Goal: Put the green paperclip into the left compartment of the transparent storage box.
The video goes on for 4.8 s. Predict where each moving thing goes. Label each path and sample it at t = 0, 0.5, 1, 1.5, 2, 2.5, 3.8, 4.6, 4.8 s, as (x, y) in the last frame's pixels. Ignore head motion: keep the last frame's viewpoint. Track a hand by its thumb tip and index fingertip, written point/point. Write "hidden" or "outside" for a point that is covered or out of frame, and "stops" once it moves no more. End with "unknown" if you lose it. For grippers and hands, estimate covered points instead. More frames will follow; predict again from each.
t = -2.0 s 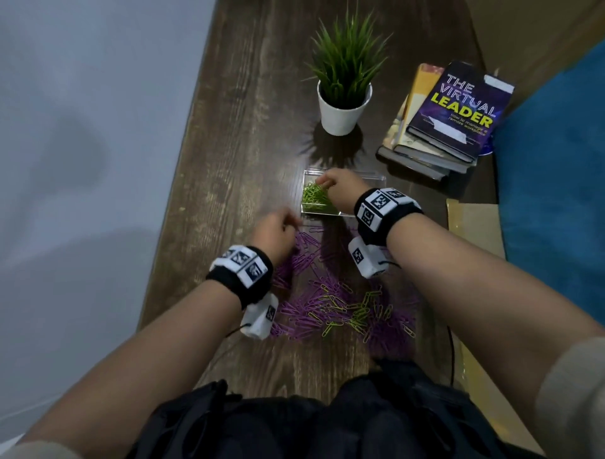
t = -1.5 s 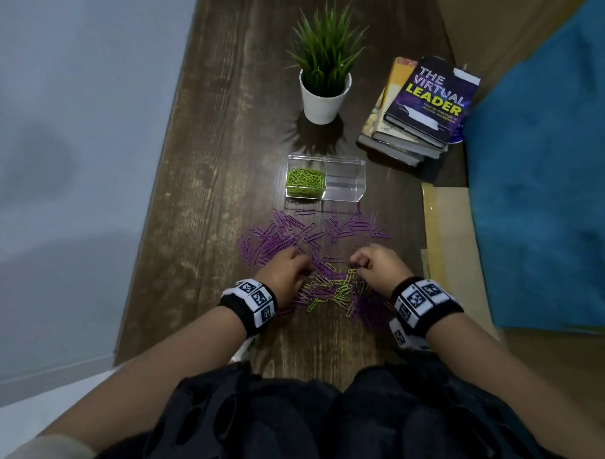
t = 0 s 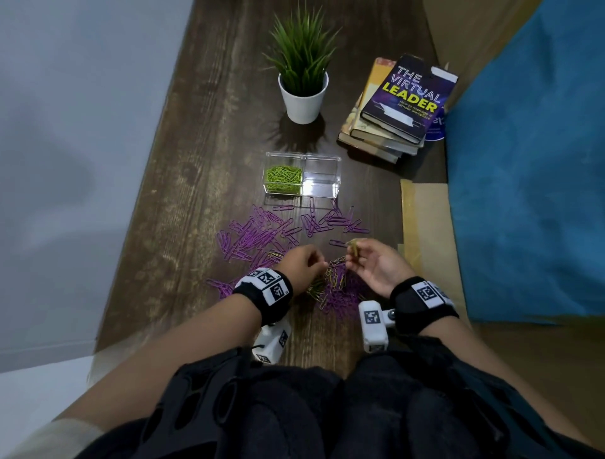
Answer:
bunch of green paperclips: (353, 249) hidden hidden hidden (371, 267) hidden hidden hidden hidden
left hand: (328, 262)/(324, 264) (329, 262)/(326, 258) (317, 245)/(309, 237) (325, 259)/(321, 255) (318, 255)/(327, 255) (316, 268)/(319, 264) (307, 257)/(312, 250) (331, 271)/(328, 264) (324, 251)/(323, 257)
right hand: (357, 243)/(352, 244) (349, 257)/(345, 256) (358, 250)/(356, 250) (339, 253)/(337, 253) (368, 257)/(360, 259) (352, 272)/(359, 273) (365, 258)/(369, 265) (354, 261)/(358, 272) (356, 256)/(362, 271)

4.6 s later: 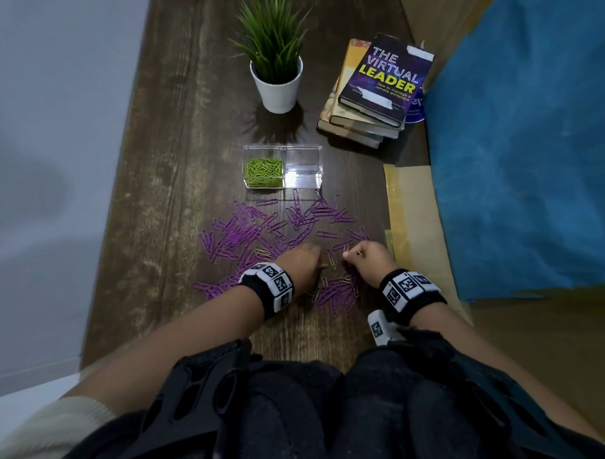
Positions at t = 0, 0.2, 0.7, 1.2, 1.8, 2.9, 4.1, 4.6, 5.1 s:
bunch of green paperclips: hidden hidden (350, 252) (360, 261) hidden hidden hidden hidden (356, 257)
left hand: (320, 263)/(317, 256) (311, 244)/(311, 250) (304, 255)/(318, 246) (322, 254)/(326, 249) (318, 255)/(325, 243) (329, 257)/(328, 247) (336, 269)/(331, 262) (317, 252)/(313, 248) (317, 246)/(311, 249)
right hand: (343, 251)/(348, 262) (344, 246)/(351, 260) (355, 250)/(345, 249) (359, 255)/(349, 251) (343, 243)/(343, 246) (347, 261)/(360, 271) (365, 259)/(357, 261) (355, 246)/(356, 242) (347, 257)/(346, 255)

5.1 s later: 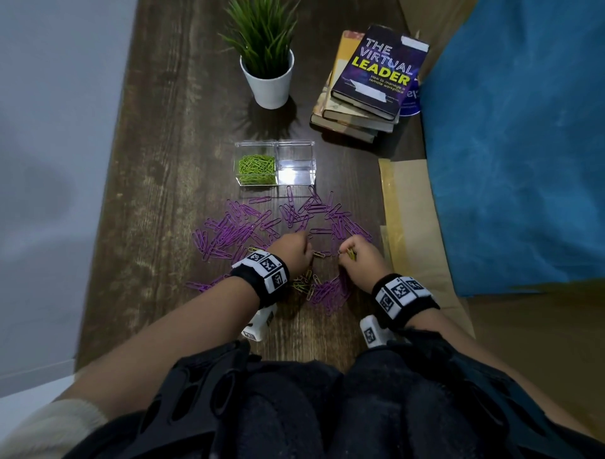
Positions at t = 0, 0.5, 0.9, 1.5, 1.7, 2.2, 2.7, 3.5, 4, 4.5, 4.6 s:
bunch of green paperclips: (351, 254) (342, 249) (339, 259) (325, 231) (321, 222) (309, 197) (241, 167) hidden hidden hidden hidden
left hand: (311, 243)/(305, 246) (305, 240)/(303, 244) (306, 241)/(303, 236) (295, 215)/(293, 220) (266, 177)/(266, 179) (256, 159)/(263, 152) (234, 227)/(238, 225) (248, 239)/(246, 239) (247, 245)/(249, 236) (249, 247)/(258, 246) (262, 253)/(265, 253)
right hand: (341, 254)/(341, 252) (328, 246)/(328, 252) (324, 265)/(327, 270) (322, 267)/(327, 274) (327, 254)/(327, 257) (313, 197)/(302, 196) (250, 164)/(237, 165) (306, 237)/(302, 235) (298, 241)/(300, 242) (286, 240)/(282, 245) (275, 252)/(278, 252)

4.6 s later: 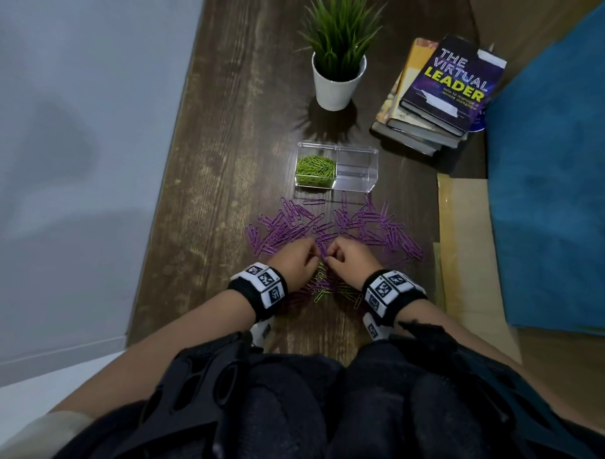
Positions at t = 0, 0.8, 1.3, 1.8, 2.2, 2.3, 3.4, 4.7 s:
bunch of green paperclips: hidden hidden (367, 262) hidden hidden hidden (307, 164) hidden
left hand: (315, 256)/(318, 256) (309, 253)/(307, 252) (296, 269)/(311, 262) (311, 272)/(311, 266) (300, 252)/(298, 253) (295, 238)/(294, 240) (293, 181)/(300, 178) (309, 267)/(321, 252)
right hand: (328, 257)/(330, 257) (334, 269)/(336, 271) (366, 258)/(355, 249) (334, 271)/(335, 270) (334, 271)/(335, 273) (335, 268)/(336, 272) (316, 160)/(309, 162) (370, 274)/(351, 264)

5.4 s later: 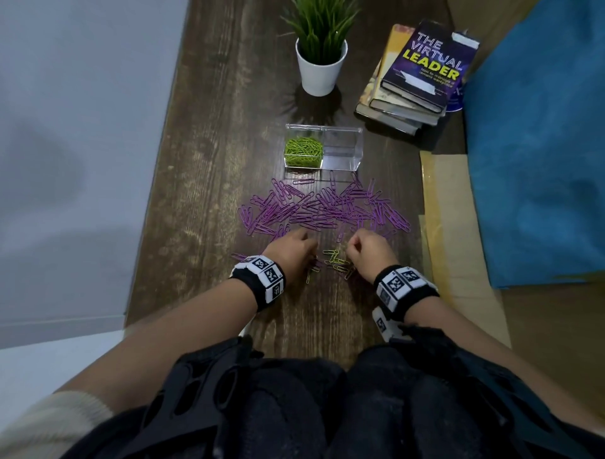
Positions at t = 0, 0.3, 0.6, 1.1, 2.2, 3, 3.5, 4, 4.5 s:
bunch of green paperclips: (337, 260) (337, 260) (332, 256) (330, 241) hidden hidden (329, 253) (370, 242) (378, 253)
left hand: (309, 257)/(313, 247) (295, 251)/(301, 239) (295, 228)/(294, 230) (281, 220)/(286, 215) (285, 235)/(285, 237) (285, 239)/(281, 240) (278, 232)/(278, 236) (295, 236)/(291, 232) (321, 235)/(335, 233)
right hand: (351, 246)/(352, 248) (360, 241)/(347, 240) (334, 259)/(331, 251) (333, 241)/(333, 243) (327, 251)/(332, 251) (301, 252)/(309, 250) (333, 234)/(330, 242) (373, 245)/(361, 227) (369, 236)/(364, 235)

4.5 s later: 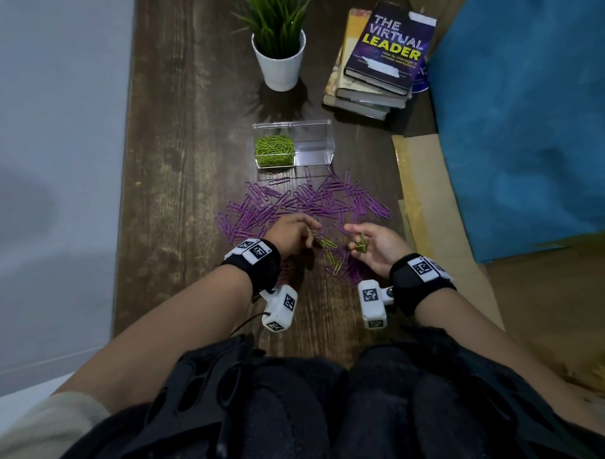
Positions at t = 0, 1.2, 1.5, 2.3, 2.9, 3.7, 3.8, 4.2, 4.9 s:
bunch of green paperclips: (361, 245) (353, 250) hidden hidden hidden hidden hidden (261, 143) hidden
bunch of green paperclips: (317, 238) (307, 243) (302, 234) hidden hidden (283, 141) hidden hidden hidden
green paperclip: hidden hidden hidden hidden hidden (308, 271) (308, 271) (308, 271) (293, 186)
left hand: (302, 234)/(316, 231) (308, 236)/(303, 235) (306, 236)/(309, 235) (324, 240)/(322, 230) (279, 201)/(275, 202) (271, 140)/(275, 135) (270, 143)/(275, 136) (298, 247)/(300, 244) (310, 268)/(310, 269)
right hand: (351, 228)/(345, 228) (353, 241)/(340, 248) (338, 269)/(336, 265) (348, 254)/(340, 254) (314, 259)/(322, 260) (300, 162)/(300, 164) (287, 144)/(289, 147) (265, 141)/(256, 141) (334, 191)/(325, 191)

